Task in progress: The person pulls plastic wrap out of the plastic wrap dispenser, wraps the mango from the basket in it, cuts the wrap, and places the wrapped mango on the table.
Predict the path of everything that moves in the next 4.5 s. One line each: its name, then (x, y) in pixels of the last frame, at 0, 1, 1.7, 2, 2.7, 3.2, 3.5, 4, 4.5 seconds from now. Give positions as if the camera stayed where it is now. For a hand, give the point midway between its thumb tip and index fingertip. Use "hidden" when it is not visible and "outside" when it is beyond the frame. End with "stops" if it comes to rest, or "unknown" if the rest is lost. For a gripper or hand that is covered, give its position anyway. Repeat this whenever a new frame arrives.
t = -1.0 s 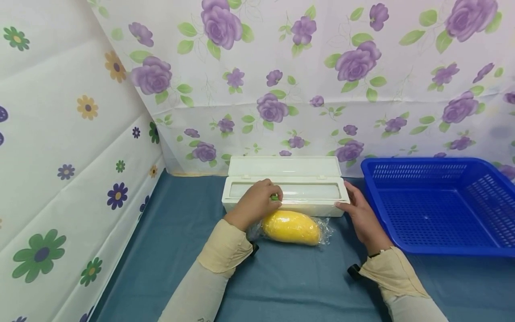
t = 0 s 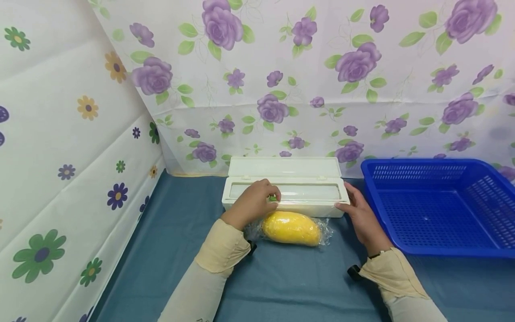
green slide cutter of the dispenser: (272, 199) (267, 198) (266, 199) (265, 198) (263, 199) (261, 199) (261, 200) (258, 199) (255, 198)
left hand: (275, 202) (270, 201) (270, 202) (270, 203) (268, 201) (266, 202) (266, 202) (264, 202) (260, 200)

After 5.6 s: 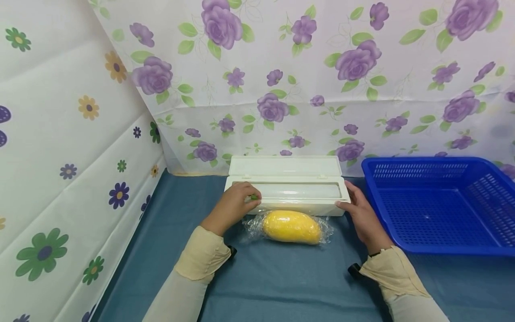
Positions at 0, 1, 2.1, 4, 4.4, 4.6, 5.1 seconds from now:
green slide cutter of the dispenser: (253, 197) (251, 197) (250, 197) (245, 197) (244, 197) stops
left hand: (258, 201) (256, 200) (255, 201) (251, 202) (246, 199) stops

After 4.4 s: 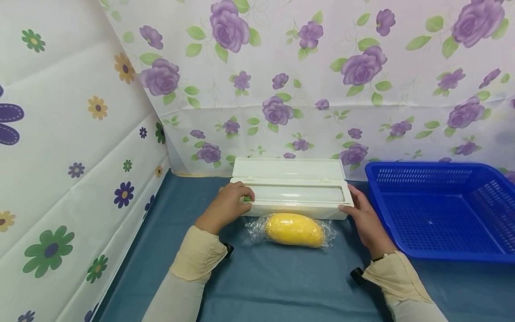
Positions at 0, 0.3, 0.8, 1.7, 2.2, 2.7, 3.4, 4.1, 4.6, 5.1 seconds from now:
green slide cutter of the dispenser: (247, 199) (245, 199) (243, 198) (241, 199) (239, 198) (239, 199) (238, 199) (236, 199) (234, 199) (231, 199)
left hand: (250, 201) (249, 202) (247, 202) (245, 203) (244, 203) (243, 203) (243, 202) (242, 203) stops

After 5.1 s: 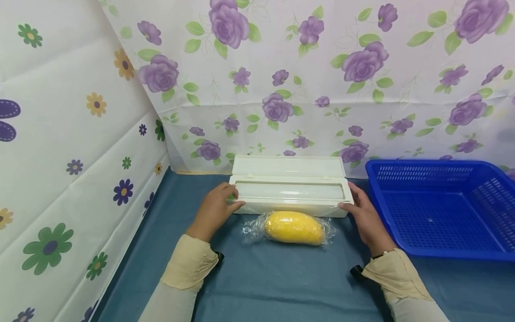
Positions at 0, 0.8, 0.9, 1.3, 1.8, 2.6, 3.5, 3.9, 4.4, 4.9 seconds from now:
yellow mango in plastic wrap: (295, 227) (295, 227) (295, 227) (295, 227) (295, 225) (291, 222) (291, 223) (291, 229) (291, 231) (292, 242)
left hand: (239, 201) (237, 199) (237, 197) (254, 200) (272, 213) (278, 222) (279, 222) (280, 225) stops
right hand: (340, 190) (340, 190) (340, 190) (340, 188) (337, 185) (289, 226) (296, 224) (293, 228) (294, 228) (292, 234)

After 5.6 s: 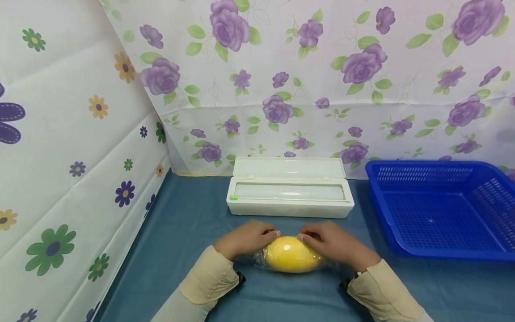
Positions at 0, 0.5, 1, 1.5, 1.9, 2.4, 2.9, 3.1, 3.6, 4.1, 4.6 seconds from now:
yellow mango in plastic wrap: (291, 254) (292, 250) (292, 246) (293, 244) (293, 241) (297, 237) (303, 234) (305, 233) (310, 235) (308, 234) (299, 230)
left hand: (275, 235) (291, 229) (293, 242) (292, 245) (292, 240) (296, 237) (300, 234) (300, 234) (302, 236) (300, 235) (292, 230)
right hand: (292, 236) (289, 231) (286, 228) (283, 239) (283, 236) (295, 221) (312, 206) (314, 203) (320, 208) (315, 206) (305, 205)

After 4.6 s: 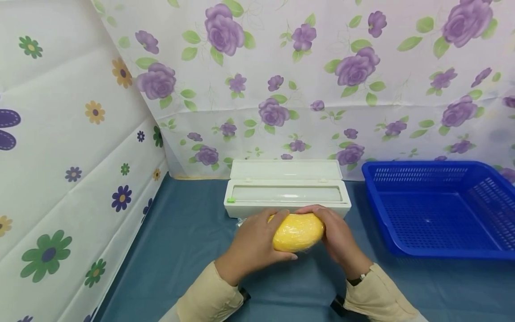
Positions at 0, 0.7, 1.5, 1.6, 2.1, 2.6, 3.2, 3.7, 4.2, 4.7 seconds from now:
left hand: (289, 232) (285, 212) (276, 203) (276, 203) (274, 202) (277, 207) (277, 211) (274, 200) (278, 202) (285, 219)

